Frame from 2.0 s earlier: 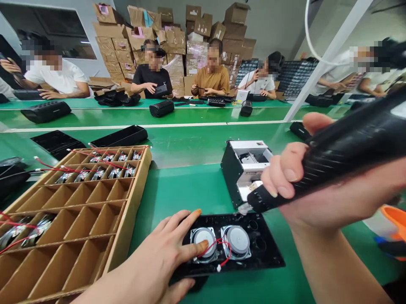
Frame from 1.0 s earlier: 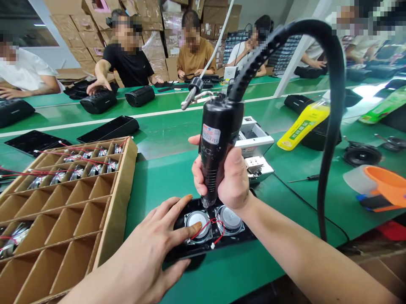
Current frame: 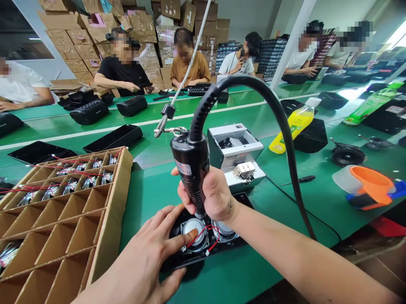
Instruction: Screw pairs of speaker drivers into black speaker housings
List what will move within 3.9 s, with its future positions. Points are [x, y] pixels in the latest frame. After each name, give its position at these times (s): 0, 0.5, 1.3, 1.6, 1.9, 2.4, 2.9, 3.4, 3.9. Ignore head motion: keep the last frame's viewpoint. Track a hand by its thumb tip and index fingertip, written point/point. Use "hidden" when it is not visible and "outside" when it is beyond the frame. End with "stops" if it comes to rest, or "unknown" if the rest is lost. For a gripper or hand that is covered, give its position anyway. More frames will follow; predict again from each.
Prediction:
black electric screwdriver: [192, 169] [336, 97] [340, 103] [208, 144] [188, 164] [183, 168] [171, 181] [174, 183] [309, 110]
black housing with two speaker drivers: [211, 232] [222, 227] [222, 228] [218, 231] [217, 232] [216, 232] [217, 230] [220, 229] [208, 223]
left hand: [174, 264]/[196, 236] [181, 259]/[207, 232] [174, 268]/[199, 240] [174, 286]/[198, 244] [180, 285]/[199, 240] [182, 283]/[198, 238] [184, 281]/[198, 239] [186, 281]/[195, 247] [159, 246]/[169, 233]
right hand: [207, 176]/[174, 176] outside/[291, 96] unknown

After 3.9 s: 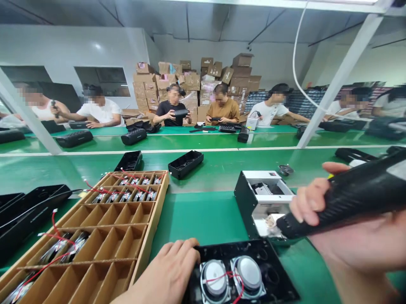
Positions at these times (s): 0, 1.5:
black electric screwdriver: [355, 196] [356, 259]
left hand: [185, 282]/[195, 270] outside/[252, 287]
right hand: outside/[326, 165] outside/[327, 217]

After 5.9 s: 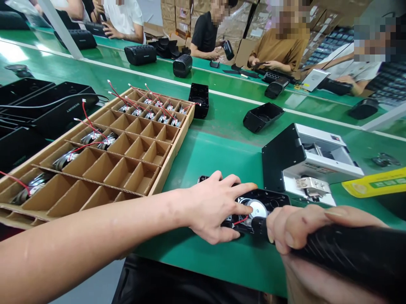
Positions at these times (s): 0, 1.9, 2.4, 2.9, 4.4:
black housing with two speaker drivers: [244, 209] hidden [250, 193] [243, 206] [235, 208]
empty black speaker housing: [199, 100] [235, 125] [225, 150] [218, 148] [218, 148]
left hand: [238, 237]/[251, 213] [227, 138]/[233, 136] [191, 166]/[192, 173] [206, 203]/[232, 190] [212, 228]/[229, 206]

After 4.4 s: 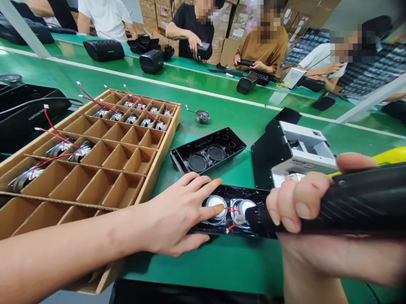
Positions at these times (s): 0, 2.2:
black electric screwdriver: [349, 203] outside
black housing with two speaker drivers: [228, 211] [238, 218]
left hand: [206, 238]/[222, 211] [207, 244]/[238, 215]

